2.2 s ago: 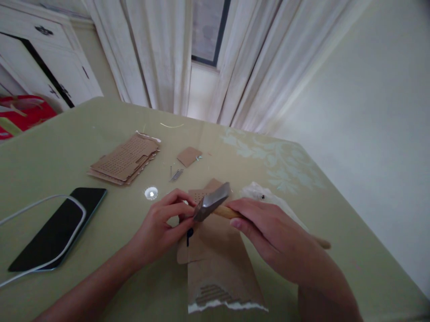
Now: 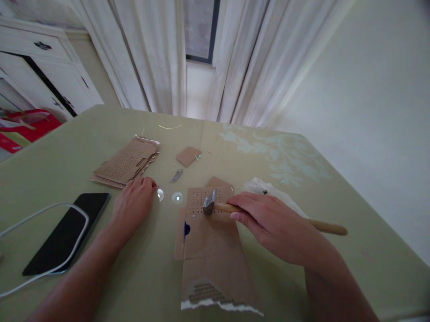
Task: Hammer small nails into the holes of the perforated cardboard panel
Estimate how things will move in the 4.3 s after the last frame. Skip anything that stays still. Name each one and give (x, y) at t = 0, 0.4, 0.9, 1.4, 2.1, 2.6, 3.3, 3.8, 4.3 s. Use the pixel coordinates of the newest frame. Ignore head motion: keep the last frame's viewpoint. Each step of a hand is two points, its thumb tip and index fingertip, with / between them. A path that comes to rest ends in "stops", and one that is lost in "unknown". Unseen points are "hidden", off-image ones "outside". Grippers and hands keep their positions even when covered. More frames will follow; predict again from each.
hammer with wooden handle: (254, 214) (256, 215) (257, 215) (257, 215) (257, 216) (255, 208) (252, 212) (249, 221) (254, 220)
small silver nail: (157, 187) (176, 185) (196, 208) (196, 209) (197, 211) (200, 212) stops
left hand: (153, 187)/(155, 190) (173, 185)/(176, 183) (192, 206)/(195, 208) (192, 207)/(196, 209) (193, 208)/(198, 211) (195, 209)/(198, 215) (197, 214)/(200, 216) (201, 222)/(203, 204) (172, 186)/(176, 178)

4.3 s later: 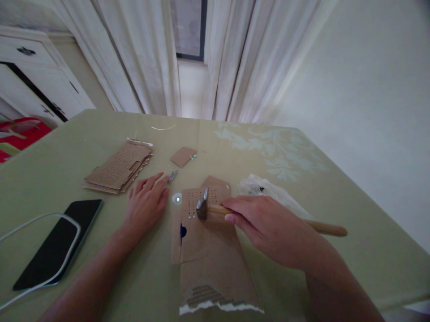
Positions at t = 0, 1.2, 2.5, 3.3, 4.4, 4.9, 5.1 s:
hammer with wooden handle: (250, 217) (256, 216) (256, 215) (255, 209) (251, 219) (256, 215) (256, 215)
small silver nail: hidden (190, 209) (196, 210) (200, 213) hidden (198, 215) (198, 215)
left hand: (167, 188)/(171, 179) (185, 208)/(188, 209) (193, 211)/(197, 213) (195, 214)/(201, 216) (202, 224)/(199, 211) (166, 190)/(170, 180) (161, 190)/(163, 184)

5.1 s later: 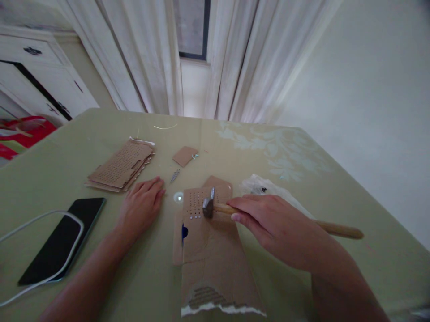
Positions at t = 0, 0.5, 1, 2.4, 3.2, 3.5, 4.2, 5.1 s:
small silver nail: hidden (160, 193) (199, 206) (204, 211) hidden hidden (205, 214) (205, 214)
left hand: (162, 189)/(164, 183) (157, 192)/(157, 197) (194, 202)/(194, 203) (201, 213)/(205, 216) (203, 217)/(203, 212) (209, 224)/(203, 202) (173, 186)/(176, 178) (152, 190)/(154, 191)

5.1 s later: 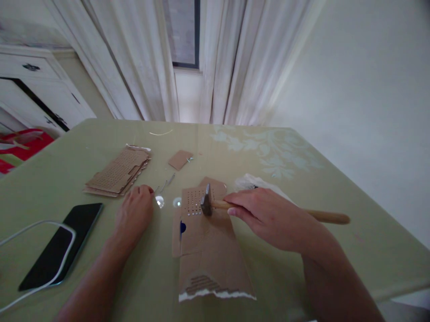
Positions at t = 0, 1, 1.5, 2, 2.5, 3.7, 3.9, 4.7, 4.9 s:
small silver nail: (155, 192) (196, 196) (199, 203) (200, 205) (202, 210) hidden hidden hidden (198, 215)
left hand: (149, 194)/(151, 195) (196, 199)/(194, 195) (198, 205)/(198, 203) (198, 208)/(200, 206) (201, 210)/(204, 213) (207, 216)/(205, 208) (208, 217)/(205, 206) (189, 203)/(187, 187) (167, 188)/(170, 185)

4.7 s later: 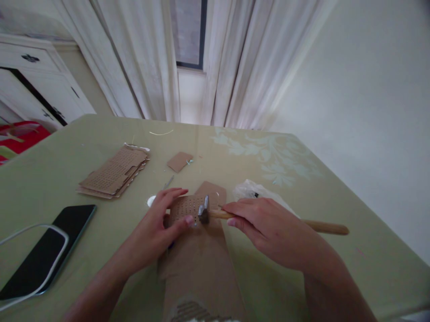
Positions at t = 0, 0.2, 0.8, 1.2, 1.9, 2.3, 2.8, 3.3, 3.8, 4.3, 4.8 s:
small silver nail: hidden hidden (157, 193) (195, 211) (199, 216) (200, 217) (201, 220) (202, 222) (201, 222) stops
left hand: (187, 210)/(185, 192) (165, 192)/(167, 188) (155, 194)/(158, 196) (192, 210)/(193, 212) (196, 217)/(200, 217) (196, 218)/(201, 217) (197, 219)/(201, 223) (197, 222)/(203, 224) (203, 228)/(202, 209) (203, 228)/(202, 205) (168, 193)/(175, 184)

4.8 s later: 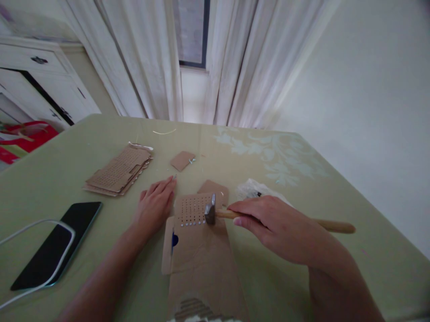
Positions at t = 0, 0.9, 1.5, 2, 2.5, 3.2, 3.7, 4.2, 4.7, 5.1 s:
hammer with wooden handle: (257, 218) (257, 218) (264, 217) (264, 218) (265, 204) (266, 214) (259, 217) (270, 214) stops
small silver nail: hidden (163, 193) (204, 212) (207, 213) (209, 216) (210, 220) (210, 220) (210, 220) (210, 220) hidden
small silver nail: hidden hidden (169, 193) (169, 193) (169, 193) (169, 193) (169, 193) (169, 193) (169, 188) (210, 212)
left hand: (171, 191)/(178, 182) (162, 192)/(164, 194) (204, 211)/(205, 211) (203, 214)/(209, 213) (205, 216)/(209, 216) (206, 219)/(210, 223) (215, 232)/(207, 204) (168, 190)/(169, 185) (165, 189)/(167, 188) (207, 210)/(207, 212)
right hand: (235, 217)/(227, 219) (236, 216)/(227, 218) (241, 215)/(232, 215) (241, 216)/(230, 217) (245, 202)/(240, 208) (243, 213)/(230, 211) (236, 215)/(226, 215) (244, 213)/(235, 213) (244, 212)/(237, 214) (245, 210)/(240, 214)

